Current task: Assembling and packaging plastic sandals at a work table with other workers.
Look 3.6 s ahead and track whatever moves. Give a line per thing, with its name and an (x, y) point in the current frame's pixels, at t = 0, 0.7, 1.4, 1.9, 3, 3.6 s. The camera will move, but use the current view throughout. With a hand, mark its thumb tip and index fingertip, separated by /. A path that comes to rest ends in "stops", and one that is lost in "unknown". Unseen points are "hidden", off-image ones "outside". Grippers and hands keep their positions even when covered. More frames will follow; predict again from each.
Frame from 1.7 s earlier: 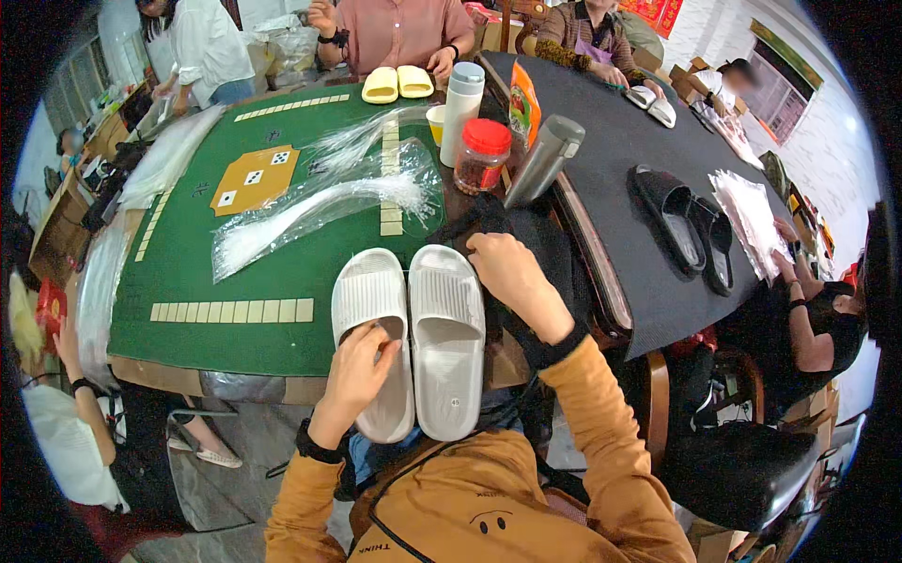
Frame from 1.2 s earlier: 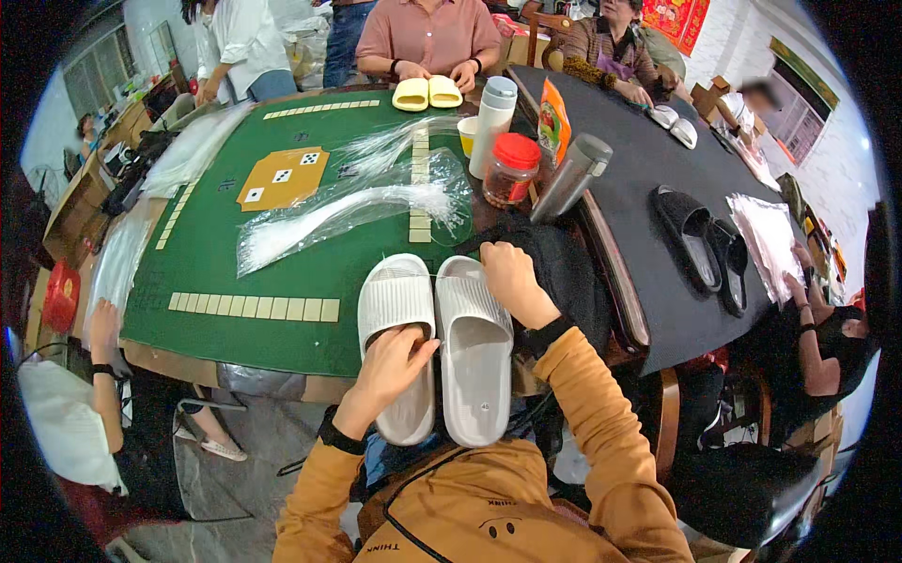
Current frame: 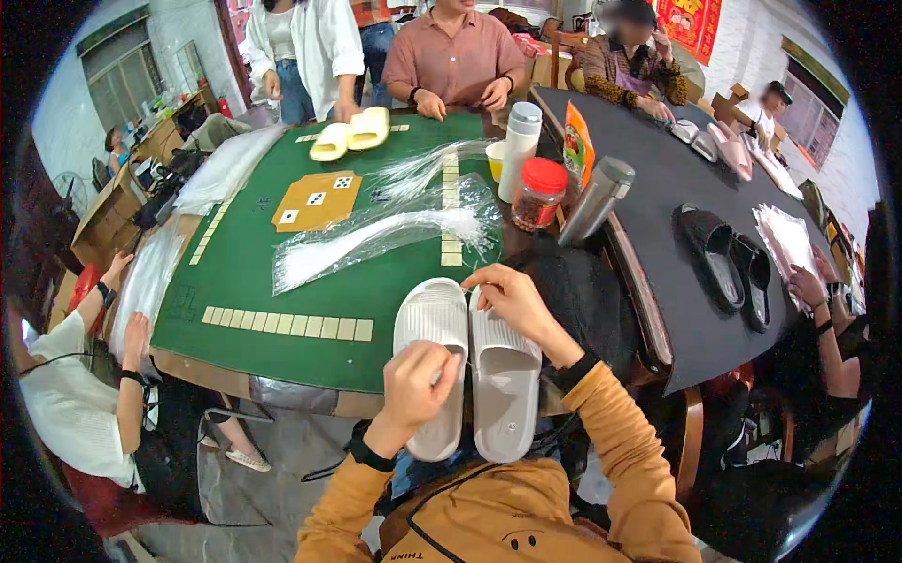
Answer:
left hand: (457, 355)/(451, 350) (460, 301)/(465, 287) (462, 298)/(460, 295) stops
right hand: (486, 288)/(469, 287) (480, 302)/(469, 304) (496, 280)/(489, 273) (475, 294)/(470, 276) (472, 298)/(472, 294) (475, 295)/(475, 291)

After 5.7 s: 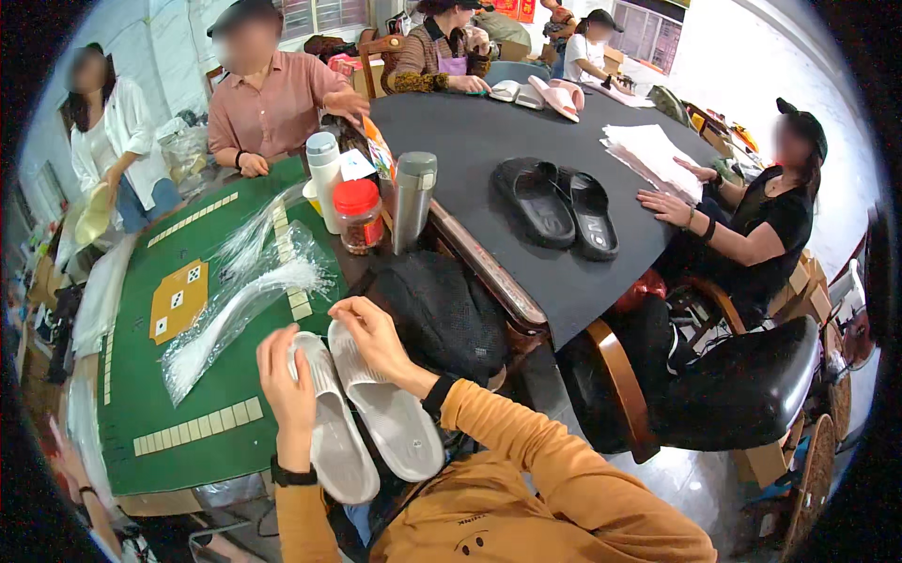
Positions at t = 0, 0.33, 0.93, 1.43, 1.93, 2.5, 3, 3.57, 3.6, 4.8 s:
pair of white sandals: (358, 408) (351, 402) (330, 410) (223, 442) (161, 447) (139, 439) (141, 449) stops
pair of black sandals: (555, 205) (555, 205) (555, 205) (557, 193) (554, 192) (553, 195) (526, 260) (365, 384) (344, 393) (312, 406)
left hand: (301, 351)/(295, 333) (363, 421)/(351, 386) (355, 444)/(338, 415) (242, 473)/(227, 451) (173, 470)/(162, 447) (165, 455)/(145, 436) (246, 457)/(231, 438) (248, 460)/(232, 440) (247, 459)/(232, 440) (343, 455)/(318, 428)
right hand: (340, 313)/(334, 314) (437, 291)/(428, 287) (574, 208)/(576, 190) (553, 213)/(550, 196) (553, 211)/(544, 194) (546, 190)/(543, 185) (563, 246)/(558, 240) (480, 365)/(459, 352) (464, 375)/(442, 362) (401, 398)/(388, 379)

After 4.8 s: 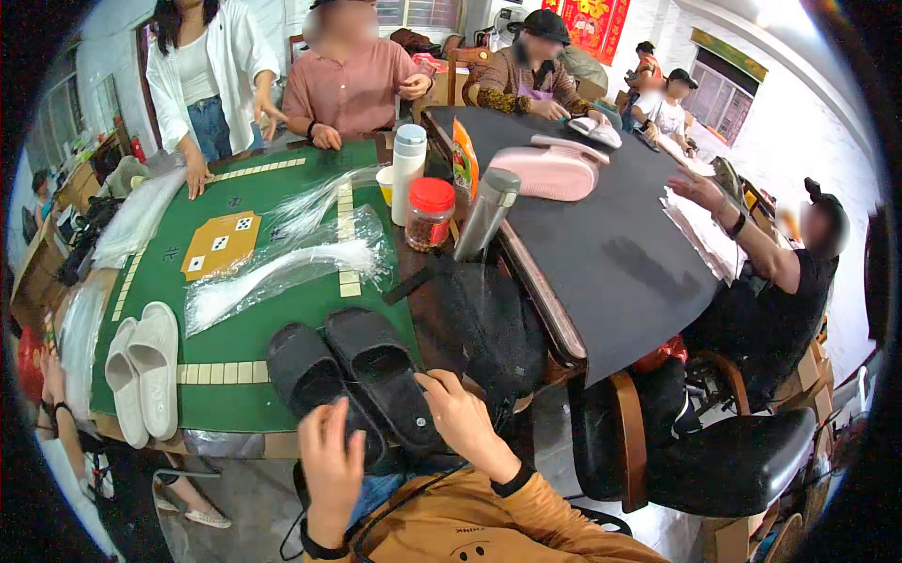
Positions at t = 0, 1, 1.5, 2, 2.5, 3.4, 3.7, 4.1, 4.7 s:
pair of black sandals: (352, 383) (332, 388) (319, 385) (229, 382) (194, 376) (145, 349) stops
small bunch of thin plastic ties: hidden hidden hidden hidden hidden (391, 367) (392, 370) (396, 414) (385, 442)
left hand: (358, 437)/(342, 405) (419, 460)/(376, 424) (402, 454)/(362, 409) (297, 449)/(261, 405) (241, 439)/(210, 403) (169, 396)/(150, 374) (209, 393)/(200, 367) (394, 440)/(396, 426) (370, 443)/(357, 450)
right hand: (429, 397)/(422, 376) (418, 405)/(407, 392) (426, 394)/(413, 385) (431, 389)/(417, 384) (429, 390)/(416, 389) (415, 399)/(406, 388) (413, 399)/(400, 391) (441, 397)/(415, 398) (401, 454)/(389, 396)

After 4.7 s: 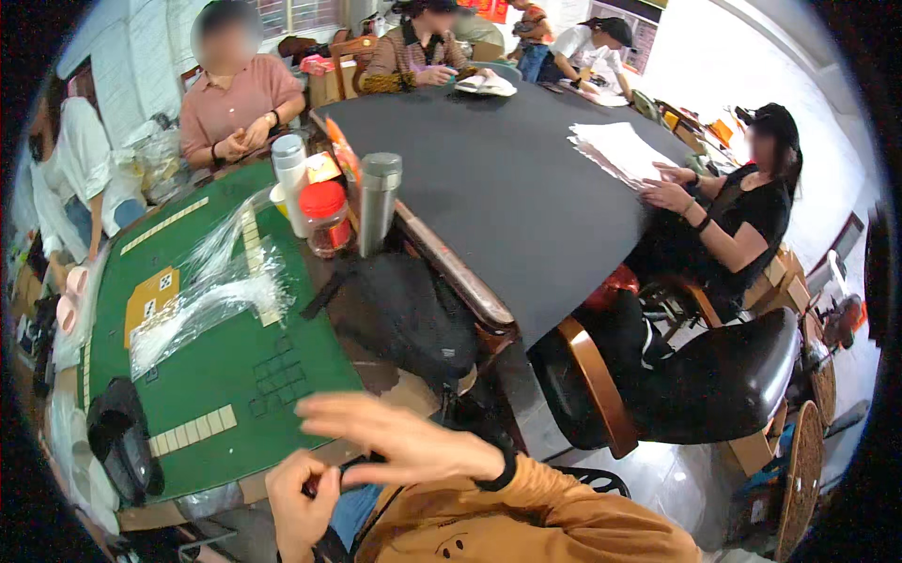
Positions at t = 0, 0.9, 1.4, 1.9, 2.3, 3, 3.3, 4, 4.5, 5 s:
clear bag of white plastic ties: (209, 308) (209, 308) (209, 308) (204, 312) (206, 314) (221, 319) (220, 320) (231, 328) (244, 331) (240, 333)
small bunch of thin plastic ties: (331, 462) (308, 394) (358, 351) (328, 283) (292, 277) hidden hidden hidden hidden hidden
left hand: (322, 465)/(313, 476) (254, 374)/(254, 381) (300, 319)/(288, 292) (288, 306)/(260, 278) (295, 313)/(268, 274) (324, 332)/(301, 283) (322, 331)/(297, 280) (226, 321)/(221, 297) (232, 336)/(225, 318) (248, 330)/(248, 304)
right hand: (348, 471)/(313, 419) (366, 412)/(346, 401) (390, 369)/(388, 369) (353, 299)/(353, 297) (294, 275)/(293, 274) (251, 305)/(236, 294) (262, 317)/(239, 314) (248, 319)/(240, 314) (277, 329)/(249, 304) (288, 325)/(263, 310)

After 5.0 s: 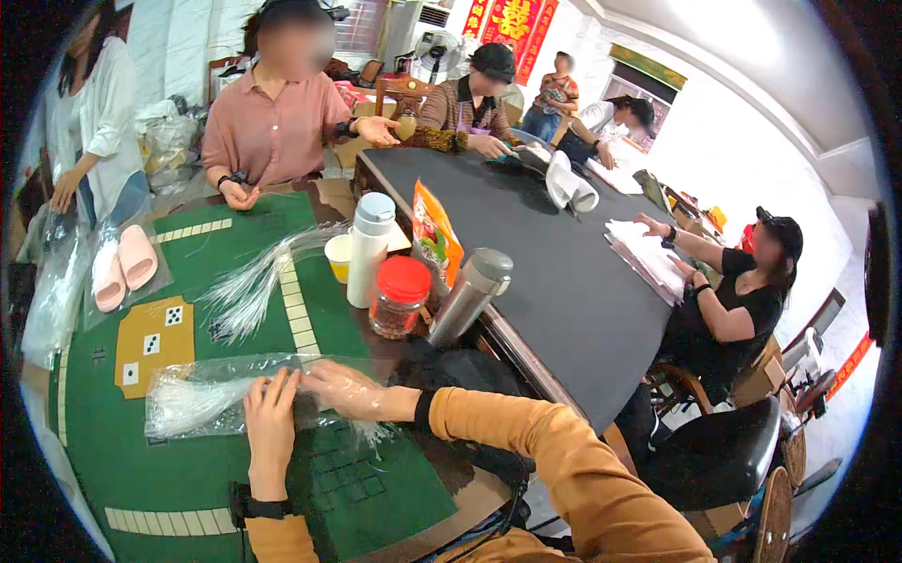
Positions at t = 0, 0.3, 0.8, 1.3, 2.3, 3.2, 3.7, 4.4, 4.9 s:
left hand: (283, 401)/(288, 373) (288, 407)/(289, 378) (304, 414)/(305, 383) (302, 415)/(304, 383) (312, 419)/(319, 385) (318, 417)/(328, 377) (345, 430)/(340, 391) (355, 419)/(354, 401) (354, 427)/(359, 409)
right hand: (329, 399)/(302, 379) (326, 414)/(304, 380) (334, 410)/(318, 390) (347, 430)/(331, 383) (428, 456)/(408, 422) (568, 373)/(563, 367) (569, 375)/(561, 372) (535, 401)/(528, 392) (386, 442)/(366, 411)

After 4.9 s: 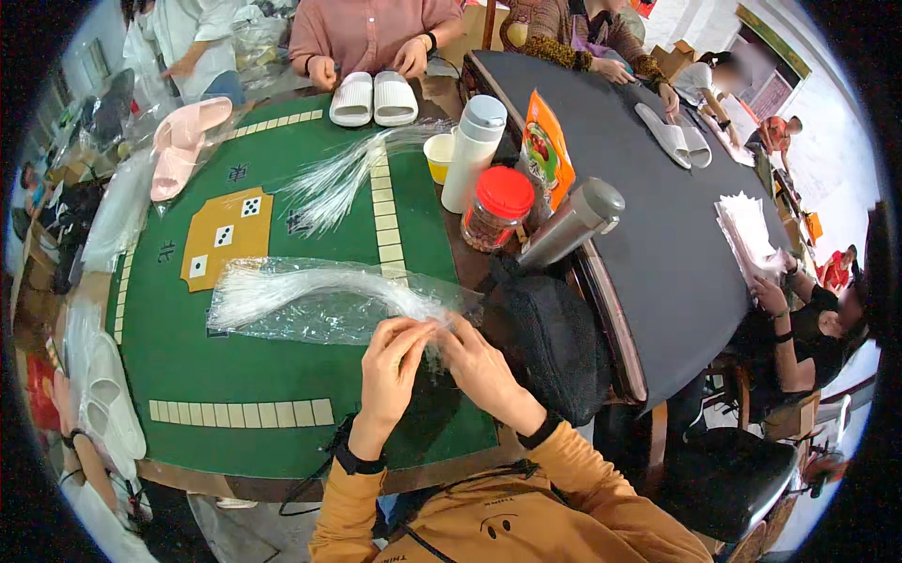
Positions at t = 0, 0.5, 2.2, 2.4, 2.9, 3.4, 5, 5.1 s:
clear bag of white plastic ties: (341, 298) (334, 296) (355, 320) (356, 319) (359, 323) (358, 321) (345, 321) (343, 323)
left hand: (421, 341)/(431, 324) (421, 350)/(430, 338) (462, 391)/(473, 380) (462, 389)/(473, 379) (459, 391)/(469, 378) (460, 388)/(470, 378) (468, 395)/(473, 382) (470, 398)/(476, 384)
right hand: (449, 359)/(437, 324) (451, 339)/(436, 305) (490, 335)/(472, 330) (491, 344)/(472, 339) (513, 370)/(496, 362) (495, 374)/(470, 357) (482, 392)/(453, 365) (475, 387)/(444, 353)

